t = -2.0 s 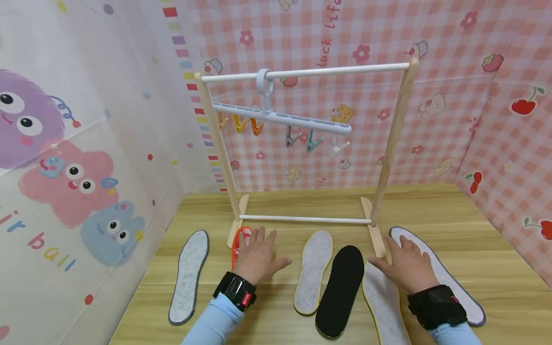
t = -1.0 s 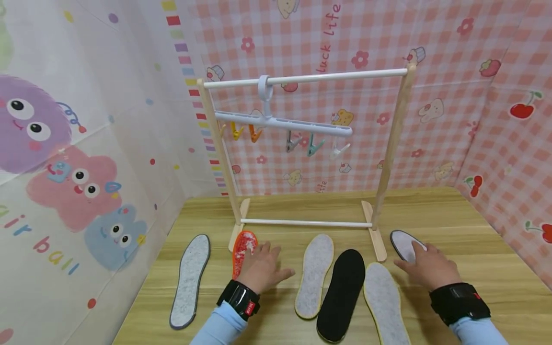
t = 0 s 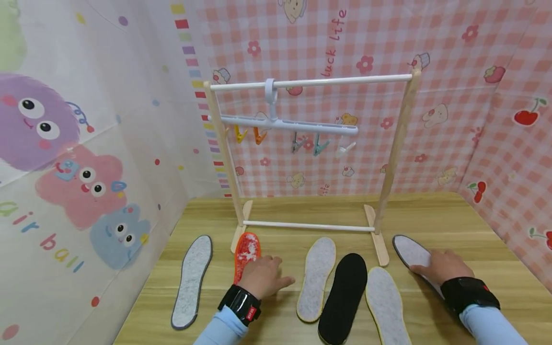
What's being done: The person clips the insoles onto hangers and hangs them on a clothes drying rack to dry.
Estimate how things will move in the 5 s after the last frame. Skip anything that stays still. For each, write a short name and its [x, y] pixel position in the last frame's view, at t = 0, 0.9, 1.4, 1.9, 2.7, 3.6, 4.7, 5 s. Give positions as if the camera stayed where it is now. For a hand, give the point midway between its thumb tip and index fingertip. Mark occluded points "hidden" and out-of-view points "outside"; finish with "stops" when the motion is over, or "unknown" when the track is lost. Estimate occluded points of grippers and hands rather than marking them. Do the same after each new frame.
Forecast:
gray insole with dark edge: [429, 271] [433, 273] [432, 274] [434, 278] [433, 276] [432, 263] [420, 255] [417, 254]
right hand: [413, 259] [416, 263] [418, 261] [422, 257] [422, 250] [416, 240] [402, 235] [401, 234]

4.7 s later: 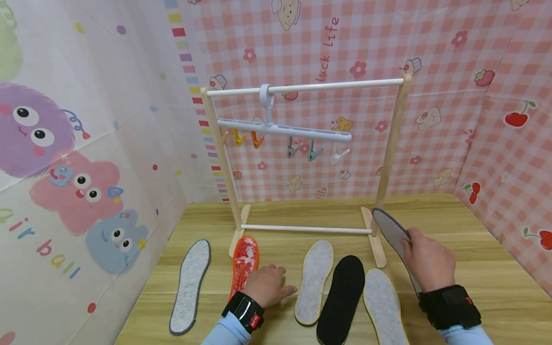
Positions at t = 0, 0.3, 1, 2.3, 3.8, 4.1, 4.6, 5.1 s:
gray insole with dark edge: [404, 250] [401, 250] [390, 242] [370, 237] [360, 228] stops
left hand: [287, 279] [287, 278] [289, 271] [308, 205] [338, 163] [341, 159] [340, 156] [341, 152]
right hand: [398, 236] [397, 235] [388, 224] [369, 221] [360, 214] stops

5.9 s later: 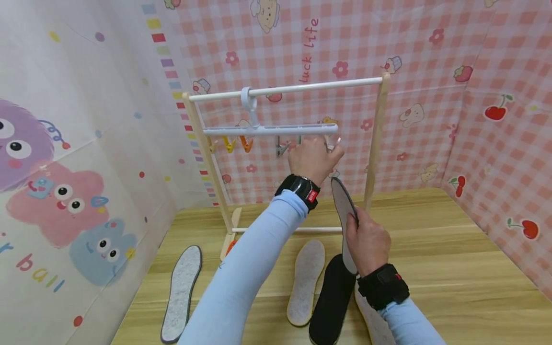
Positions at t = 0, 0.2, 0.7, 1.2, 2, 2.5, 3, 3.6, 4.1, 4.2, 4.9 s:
gray insole with dark edge: [346, 224] [346, 224] [348, 223] [351, 223] [347, 221] [353, 212] [353, 210] [350, 207] [351, 205] [350, 206] [322, 208]
pale blue hanger with colored clips: [267, 130] [268, 130] [267, 131] [266, 130] [270, 132] [274, 132] stops
left hand: [328, 150] [329, 151] [329, 149] [329, 148] [332, 152] [337, 152] [337, 154] [340, 156] [341, 157] [342, 158] [339, 164]

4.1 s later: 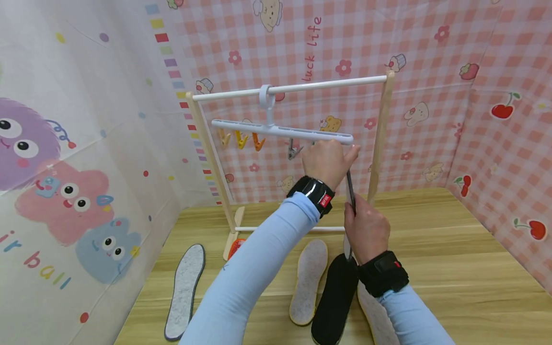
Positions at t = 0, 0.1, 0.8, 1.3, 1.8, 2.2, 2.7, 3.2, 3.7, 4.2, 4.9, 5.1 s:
gray insole with dark edge: [350, 206] [350, 206] [322, 208] stops
left hand: [343, 157] [344, 158] [341, 164] [332, 175] [320, 196] [303, 221] [289, 245] [275, 263] [266, 275] [268, 276] [272, 282] [272, 283]
right hand: [345, 201] [345, 201] [348, 206] [354, 213] [357, 225] [359, 234] [360, 243] [365, 251] [371, 272] [371, 284] stops

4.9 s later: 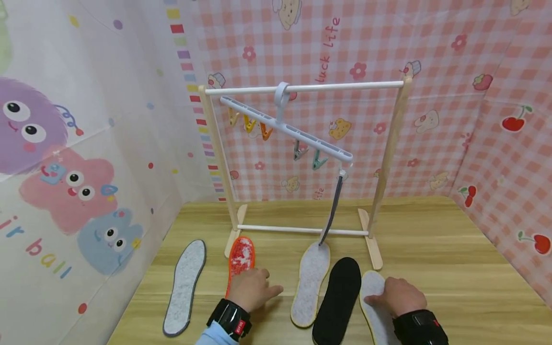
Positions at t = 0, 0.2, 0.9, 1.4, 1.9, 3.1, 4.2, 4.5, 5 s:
gray insole with yellow edge: [380, 314] [381, 313] [384, 312] [387, 309] [386, 304] [383, 288] [384, 263] [381, 259] [374, 254]
left hand: [274, 283] [274, 284] [275, 286] [275, 287] [276, 287] [276, 286] [277, 282] [277, 278] [278, 269]
right hand: [371, 294] [372, 293] [376, 289] [381, 284] [383, 277] [385, 254] [383, 235] [381, 233] [375, 229]

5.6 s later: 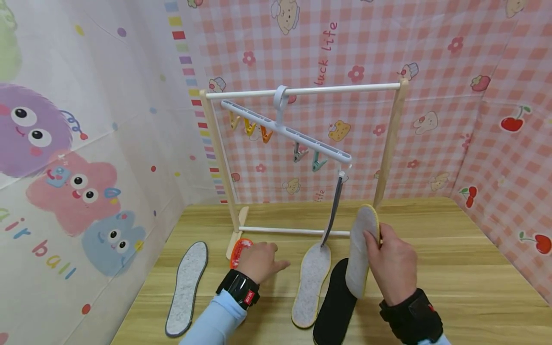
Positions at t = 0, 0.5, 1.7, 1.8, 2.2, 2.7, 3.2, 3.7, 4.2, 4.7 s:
gray insole with yellow edge: [361, 251] [352, 250] [334, 242] [333, 242] [330, 239] [327, 234] [324, 232] stops
left hand: [281, 257] [284, 246] [294, 210] [296, 206] [302, 194] [309, 177] [316, 165] [317, 168] [319, 166] [324, 160]
right hand: [365, 228] [355, 228] [338, 220] [337, 220] [333, 218] [330, 213] [328, 211] stops

